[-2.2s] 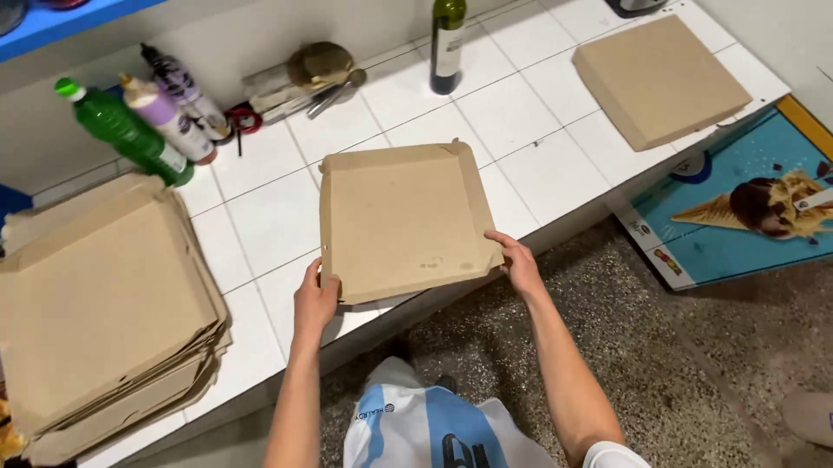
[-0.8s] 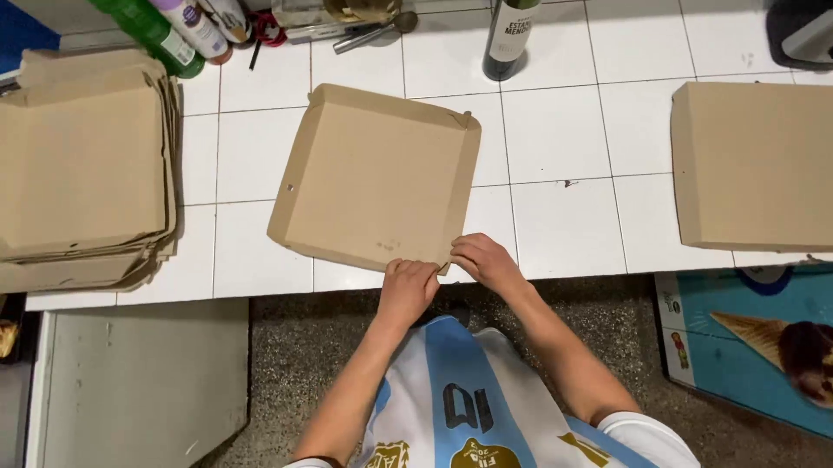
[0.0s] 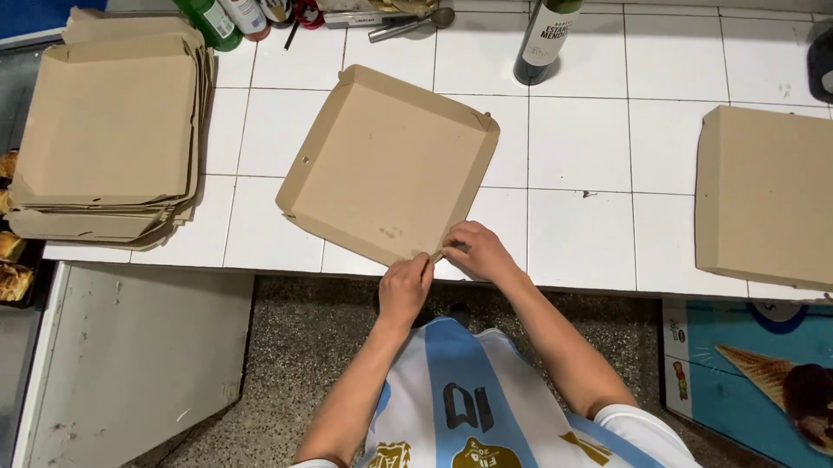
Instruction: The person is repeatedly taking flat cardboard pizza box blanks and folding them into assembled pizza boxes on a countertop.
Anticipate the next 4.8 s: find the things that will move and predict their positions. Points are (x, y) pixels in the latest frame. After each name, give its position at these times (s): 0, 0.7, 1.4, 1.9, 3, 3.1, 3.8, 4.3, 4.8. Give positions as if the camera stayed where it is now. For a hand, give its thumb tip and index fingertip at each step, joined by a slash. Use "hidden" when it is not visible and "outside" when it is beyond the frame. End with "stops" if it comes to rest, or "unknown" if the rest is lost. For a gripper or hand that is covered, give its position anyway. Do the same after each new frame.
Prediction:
brown cardboard pizza box tray with grease stains: (389, 166) (388, 167) (381, 168) (378, 166) (384, 161) (389, 159) (386, 151) stops
left hand: (429, 266)/(427, 257) (445, 265)/(438, 239) (443, 271)/(434, 247) (424, 262)/(428, 245) (369, 249)/(380, 242) (320, 246)/(334, 233) (326, 247)/(328, 243) (322, 245)/(324, 242) (327, 240)/(329, 238)
right hand: (441, 251)/(442, 246) (441, 250)/(439, 245) (438, 257)/(438, 254) (441, 249)/(427, 239) (446, 250)/(440, 242) (458, 241)/(453, 233) (353, 246)/(353, 241) (355, 235)/(360, 230) (355, 237)/(358, 231)

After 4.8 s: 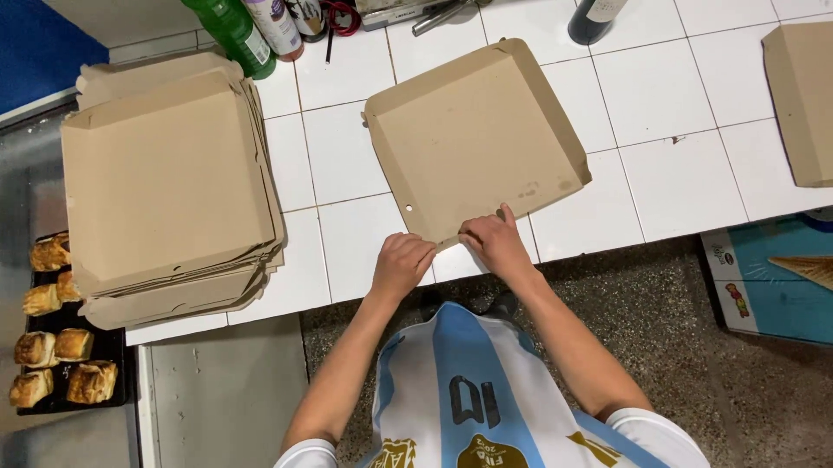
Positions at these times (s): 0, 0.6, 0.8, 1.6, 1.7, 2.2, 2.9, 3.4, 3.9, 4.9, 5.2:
brown cardboard pizza box tray with grease stains: (475, 143) (478, 140) (479, 139) (486, 149) (487, 154) (511, 149) (511, 149) (517, 149) (518, 149) (552, 164) (505, 161)
left hand: (435, 250)/(436, 247) (448, 245)/(447, 244) (451, 244)/(451, 242) (436, 233)/(439, 227) (455, 236)/(454, 234) (418, 223)/(426, 217) (422, 205)/(419, 202) (426, 209)/(430, 195) (418, 212)/(424, 192) (452, 243)/(473, 231) (396, 211)/(409, 190)
right hand: (462, 239)/(463, 233) (465, 246)/(464, 240) (464, 246)/(463, 240) (500, 253)/(504, 252) (507, 262)/(495, 243) (528, 243)/(521, 227) (530, 242)/(523, 229) (531, 242)/(523, 229) (528, 241)/(522, 231) (506, 266)/(496, 246) (538, 266)/(523, 248)

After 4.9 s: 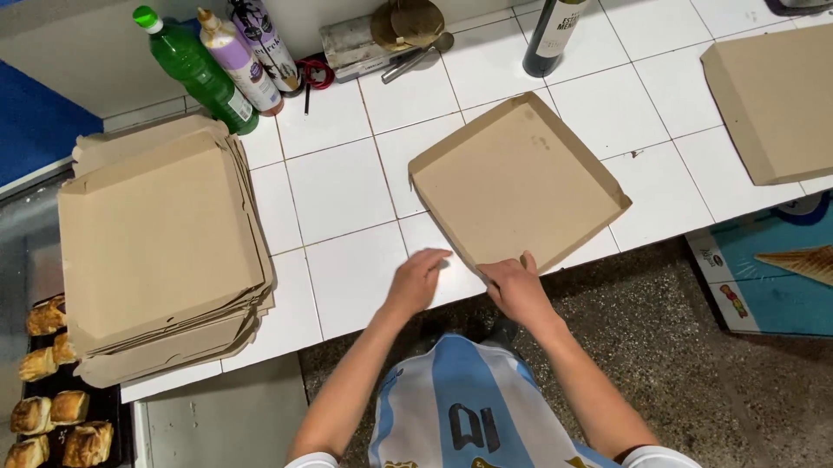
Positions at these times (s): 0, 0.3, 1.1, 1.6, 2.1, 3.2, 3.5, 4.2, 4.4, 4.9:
brown cardboard pizza box tray with grease stains: (519, 186) (475, 188) (486, 182) (489, 182) (489, 183) (651, 217) (740, 185) (778, 115) (779, 110) (776, 105)
left hand: (433, 269)/(453, 255) (378, 243)/(388, 222) (410, 262)/(413, 261) (422, 256)/(418, 248) (416, 248)/(402, 232) (618, 259)/(595, 235) (726, 236)/(695, 208) (793, 140)/(757, 132) (799, 132)/(759, 119) (789, 131)/(757, 128)
right hand: (488, 287)/(478, 268) (520, 283)/(504, 267) (454, 261)/(449, 255) (454, 260)/(453, 256) (504, 245)/(510, 233) (780, 276)/(769, 258) outside outside outside outside

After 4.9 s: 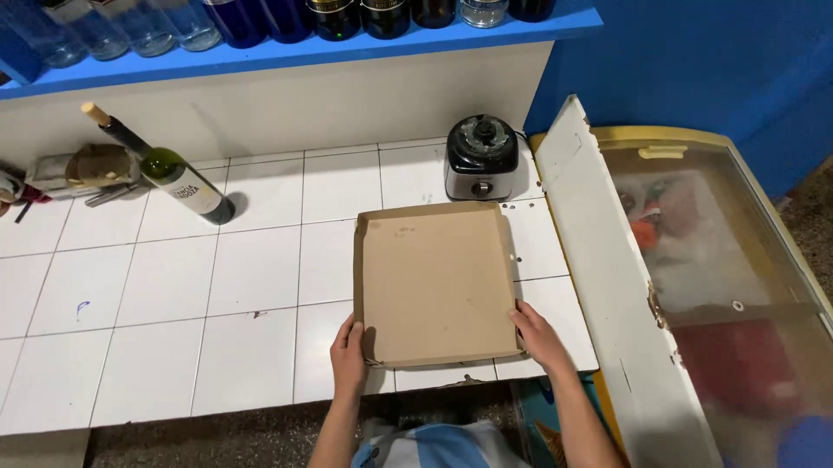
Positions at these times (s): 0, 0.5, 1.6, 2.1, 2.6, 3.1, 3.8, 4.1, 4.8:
left hand: (358, 325)/(357, 313) (350, 328)/(359, 314) outside unknown
right hand: (512, 309)/(511, 299) (519, 306)/(515, 304) (390, 450)/(394, 466) outside outside outside outside outside outside

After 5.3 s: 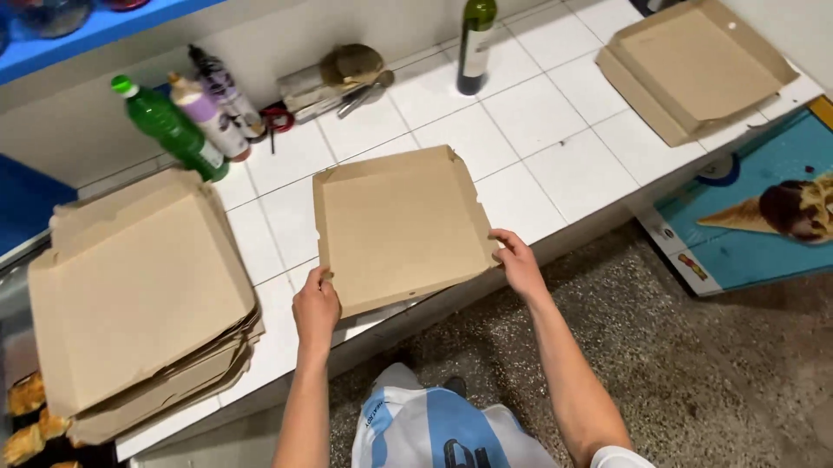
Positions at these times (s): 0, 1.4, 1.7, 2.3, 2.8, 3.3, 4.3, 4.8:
brown cardboard pizza box tray with notched sides: (404, 227) (434, 177) (430, 181) (430, 183) (439, 180) (429, 179) (422, 176) (418, 179)
left hand: (322, 285)/(329, 270) (506, 221)/(506, 219) (507, 218)/(509, 212) (516, 212)/(511, 211) (418, 273)/(424, 255) (433, 262)/(428, 264) (450, 248)/(450, 252) (459, 252)/(458, 255)
right hand: (495, 253)/(488, 230) (526, 209)/(522, 211) (519, 208)/(513, 206) (514, 217)/(503, 205) (512, 213)/(501, 209) (457, 270)/(457, 267) (471, 256)/(471, 256) (471, 253)/(470, 251)

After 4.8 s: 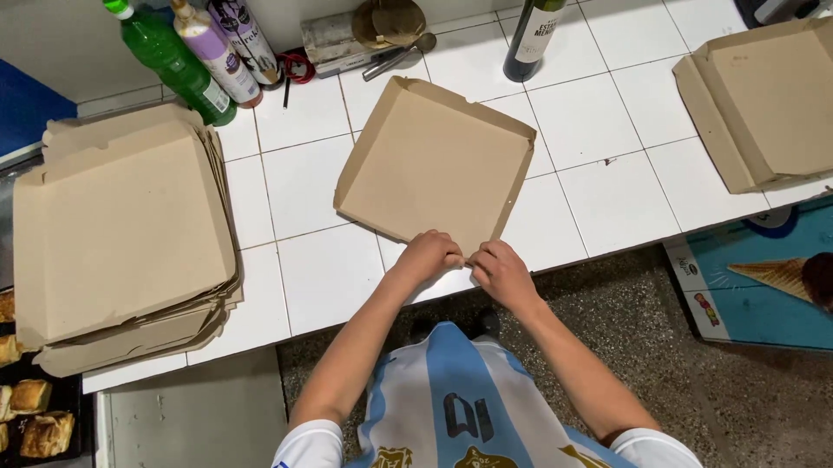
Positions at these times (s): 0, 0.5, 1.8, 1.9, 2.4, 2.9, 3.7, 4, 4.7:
brown cardboard pizza box tray with notched sides: (436, 169) (439, 174) (469, 186) (464, 185) (447, 185) (431, 187) (429, 191) (449, 188) (444, 181)
left hand: (462, 259)/(460, 261) (446, 259)/(451, 252) (442, 282)/(436, 278) (445, 287)/(439, 282) (449, 279)/(445, 277) (453, 281)/(453, 278) (453, 277)/(453, 270) (365, 259)/(389, 246) (425, 278)/(419, 275)
right hand: (475, 263)/(474, 261) (479, 268)/(474, 254) (458, 292)/(461, 291) (462, 289)/(466, 290) (475, 287)/(476, 289) (471, 283)/(474, 286) (477, 282)/(474, 276) (518, 261)/(514, 252) (442, 290)/(444, 287)

